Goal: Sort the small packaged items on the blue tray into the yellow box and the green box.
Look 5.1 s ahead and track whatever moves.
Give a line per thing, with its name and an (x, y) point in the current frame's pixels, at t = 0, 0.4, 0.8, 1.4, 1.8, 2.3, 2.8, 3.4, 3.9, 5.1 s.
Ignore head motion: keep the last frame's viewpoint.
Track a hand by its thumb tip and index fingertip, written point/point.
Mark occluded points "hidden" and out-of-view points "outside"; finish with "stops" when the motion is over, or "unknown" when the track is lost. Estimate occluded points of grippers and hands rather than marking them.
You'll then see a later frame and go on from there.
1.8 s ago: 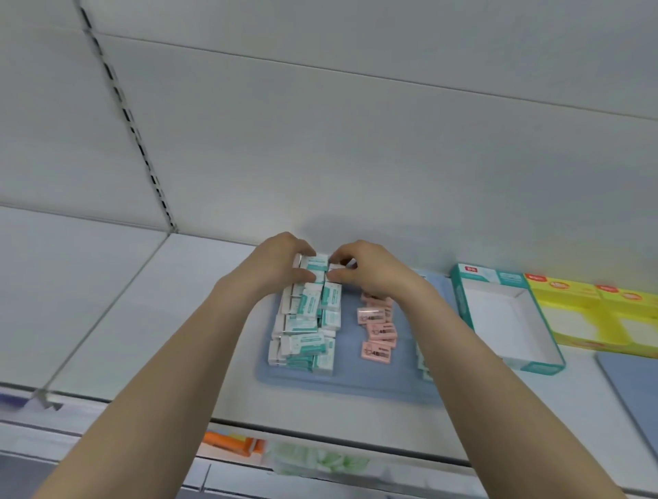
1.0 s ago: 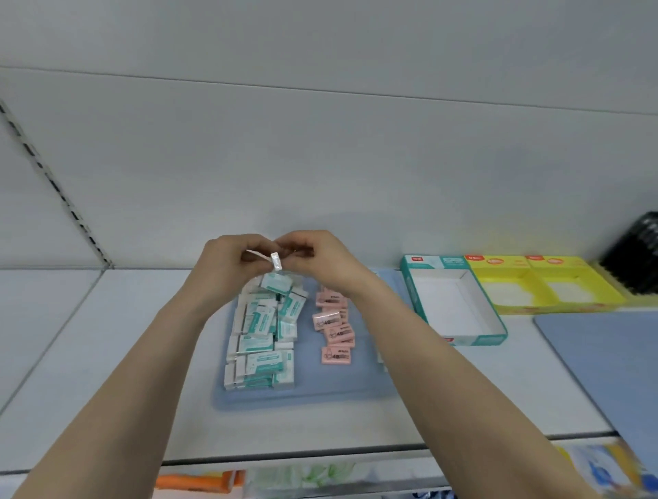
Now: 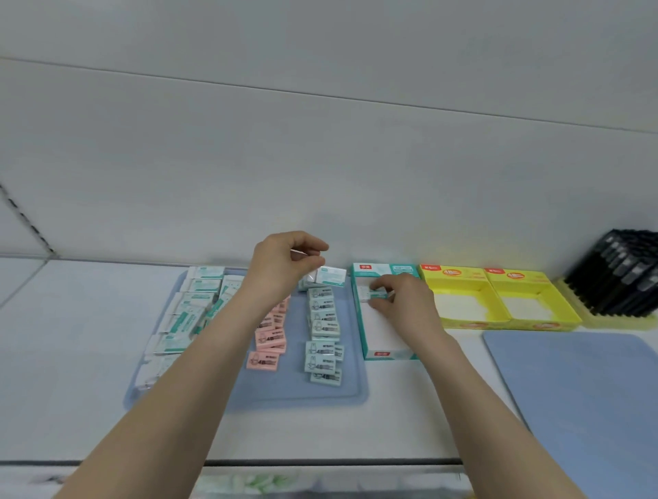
white and teal eraser: (330, 276) (374, 287) (370, 304) (376, 303) stops
white and teal eraser: (223, 306) (223, 306) (223, 306) (223, 306) (221, 294) (377, 318) stops
white and teal eraser: hidden hidden hidden hidden (195, 311) (323, 272) (360, 295) (386, 329) (380, 322) (375, 317)
left hand: (320, 259)/(326, 247) (359, 274)/(365, 265) (357, 320)/(360, 289) (196, 312)/(174, 292) (204, 311)/(194, 294) (320, 278)/(327, 262) (358, 288)/(354, 272) (371, 328)/(364, 299) (369, 331)/(358, 308) (370, 330)/(359, 306)
right hand: (370, 297)/(368, 285) (386, 283)/(385, 278) (375, 310)/(376, 303) (232, 284)/(245, 284) (212, 297)/(224, 273) (391, 320)/(380, 312) (374, 299)/(372, 293) (383, 332)/(389, 319) (377, 326)/(375, 312) (362, 334)/(368, 293)

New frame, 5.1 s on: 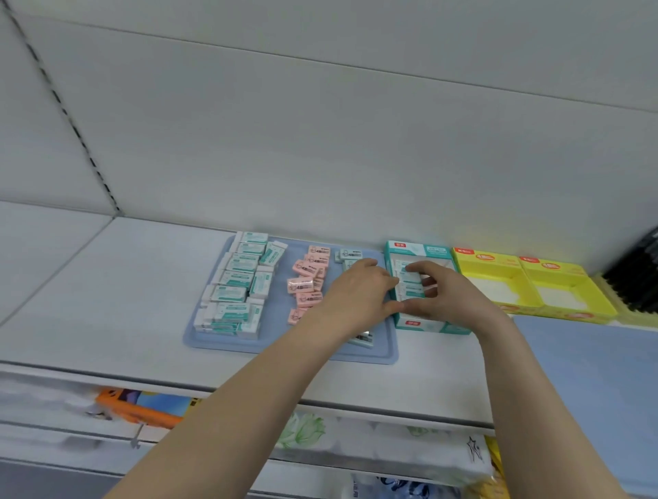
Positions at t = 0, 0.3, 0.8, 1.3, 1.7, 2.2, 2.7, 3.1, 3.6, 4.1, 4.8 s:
white and teal eraser: (410, 291) (413, 297) (418, 308) (418, 308) (418, 308) hidden hidden hidden hidden hidden hidden
white and teal eraser: hidden hidden (275, 243) (407, 237) (407, 266) (417, 279) (417, 279) hidden hidden hidden hidden
white and teal eraser: hidden hidden (260, 269) (286, 251) (357, 251) (424, 298) (407, 304) (411, 301) (416, 297) stops
white and teal eraser: hidden hidden hidden hidden (278, 250) (278, 250) (278, 250) (278, 250) (270, 246) (304, 223) (436, 274)
white and teal eraser: hidden hidden hidden hidden hidden hidden hidden hidden hidden (283, 236) (390, 254)
left hand: (405, 301)/(395, 281) (308, 264)/(309, 239) (274, 293)/(265, 258) (295, 262)/(290, 248) (352, 249)/(358, 238) (413, 296)/(411, 269) (405, 313)/(404, 274) (276, 263)/(272, 241) (263, 271)/(254, 253) (299, 238)/(299, 221) (382, 254)/(395, 241)
right hand: (397, 306)/(405, 270) (382, 252)/(369, 241) (265, 253)/(284, 237) (414, 241)/(405, 227) (410, 267)/(406, 256) (437, 297)/(437, 292) (416, 315)/(415, 311) (343, 247)/(335, 241) (267, 254)/(273, 234) (306, 227)/(312, 221) (443, 276)/(441, 272)

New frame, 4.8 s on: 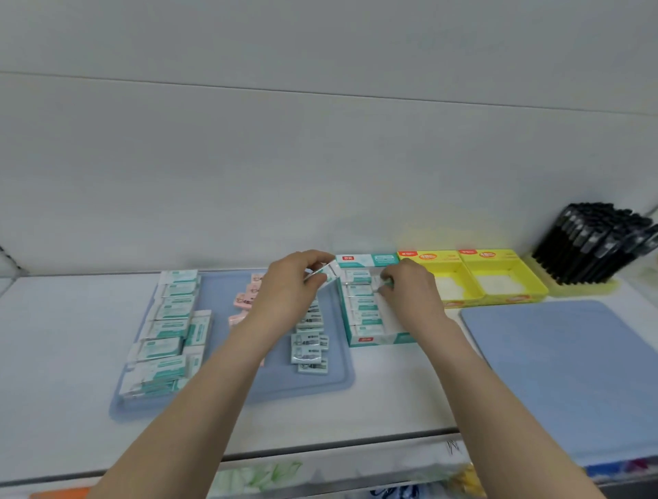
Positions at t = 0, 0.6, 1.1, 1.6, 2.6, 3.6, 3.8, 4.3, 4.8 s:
white and teal eraser: (327, 274) (388, 278) (388, 296) (382, 294) (387, 293) (381, 295) stops
white and teal eraser: (198, 329) (198, 329) (198, 329) (198, 329) (198, 329) (193, 328) (192, 329) (176, 298) (165, 304)
left hand: (321, 273)/(333, 257) (365, 286)/(366, 263) (358, 297)/(354, 305) (355, 293)/(349, 303) (355, 290)/(350, 297) (159, 334)/(172, 325) (160, 331)/(174, 324) (184, 304)/(181, 292) (168, 309)/(163, 302)
right hand: (388, 283)/(386, 278) (398, 274)/(397, 266) (390, 289)/(388, 268) (392, 294)/(391, 288) (393, 288)/(380, 281) (185, 322)/(215, 315) (189, 328)/(209, 315) (185, 296)/(184, 284) (191, 336)/(203, 317)

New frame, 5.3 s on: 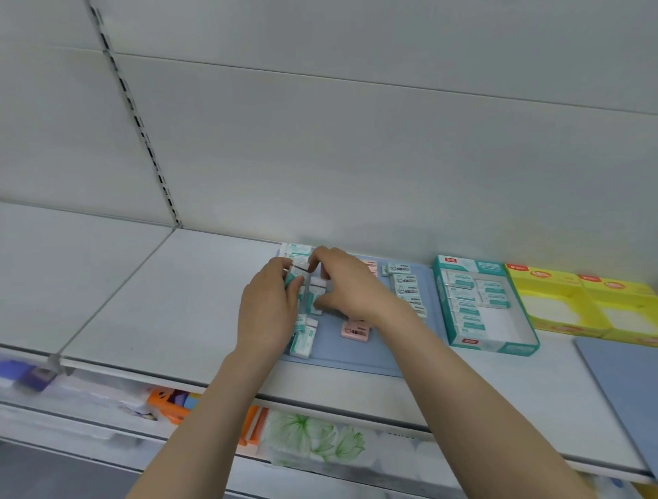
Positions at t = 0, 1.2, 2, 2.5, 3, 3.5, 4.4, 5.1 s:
white and teal eraser: (297, 274) (463, 295) (460, 298) (470, 308) hidden hidden hidden hidden
white and teal eraser: (317, 292) (502, 316) (496, 310) (528, 302) (499, 327) (503, 323) (496, 319) (496, 319)
white and teal eraser: (303, 337) (303, 337) (303, 337) (303, 337) (303, 337) (303, 337) (305, 337) (393, 271)
white and teal eraser: hidden hidden hidden hidden (282, 322) (282, 322) (288, 313) (376, 270)
left hand: (295, 275)/(294, 267) (460, 294)/(457, 284) (460, 298)/(458, 288) (470, 310)/(475, 298) (459, 314)/(458, 320) (458, 314)/(456, 320) (283, 295)/(289, 285) (372, 277)/(385, 262)
right hand: (316, 301)/(310, 270) (501, 322)/(494, 321) (499, 313)/(487, 301) (523, 303)/(514, 292) (497, 328)/(486, 316) (499, 320)/(483, 312) (289, 342)/(295, 298) (388, 279)/(393, 270)

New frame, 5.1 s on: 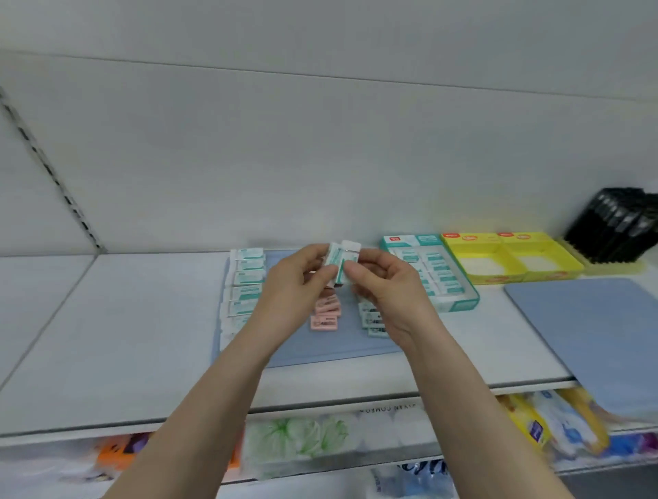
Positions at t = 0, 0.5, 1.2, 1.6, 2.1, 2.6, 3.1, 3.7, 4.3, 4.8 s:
white and teal eraser: (349, 257) (457, 291) (454, 290) (452, 290) (452, 290) (452, 290) (452, 290) (452, 290) (452, 290) hidden
white and teal eraser: (333, 259) (420, 271) (438, 262) (437, 255) (434, 268) (439, 255) (426, 252) (433, 252) (433, 252) hidden
white and teal eraser: hidden hidden hidden hidden hidden hidden hidden (252, 264) (276, 250) (417, 253)
white and teal eraser: hidden hidden hidden hidden hidden hidden hidden (244, 306) (250, 290) (359, 246)
left hand: (330, 267)/(340, 250) (411, 272)/(412, 264) (427, 267)/(421, 265) (414, 276)/(412, 265) (412, 279)/(410, 271) (411, 279)/(409, 275) (410, 278)/(405, 278) (238, 310)/(230, 294) (248, 291)/(246, 281) (349, 246)/(357, 236)
right hand: (346, 266)/(348, 256) (461, 290)/(448, 286) (438, 273)/(433, 259) (435, 252)/(422, 245) (431, 246)/(430, 246) (432, 259)/(429, 249) (421, 251)/(414, 249) (264, 269)/(259, 263) (283, 251)/(285, 248) (426, 251)/(423, 246)

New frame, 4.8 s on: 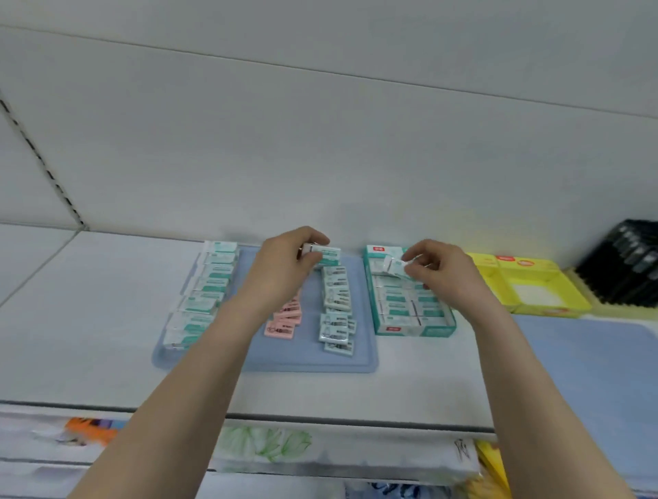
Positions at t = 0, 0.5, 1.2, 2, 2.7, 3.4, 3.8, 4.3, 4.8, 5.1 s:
white and teal eraser: (324, 254) (346, 264) (427, 269) (411, 273) (418, 273) stops
white and teal eraser: hidden hidden hidden hidden (209, 298) (266, 248) (403, 292) (391, 291) stops
white and teal eraser: hidden hidden hidden hidden (192, 325) (206, 306) (325, 277) (379, 278) (425, 292) (415, 290)
left hand: (318, 252)/(328, 243) (339, 264)/(351, 252) (397, 275)/(401, 252) (376, 281)/(380, 269) (197, 335)/(187, 315) (214, 312)/(208, 295) (327, 283)/(323, 267) (374, 284)/(375, 266) (391, 292)/(385, 299) (386, 294)/(377, 301)
right hand: (407, 267)/(404, 261) (386, 279)/(386, 263) (443, 266)/(442, 258) (416, 273)/(411, 270) (209, 299)/(215, 292) (271, 262)/(271, 247) (413, 302)/(409, 286) (402, 271)/(395, 266) (440, 290)/(435, 284) (424, 285)/(422, 287)

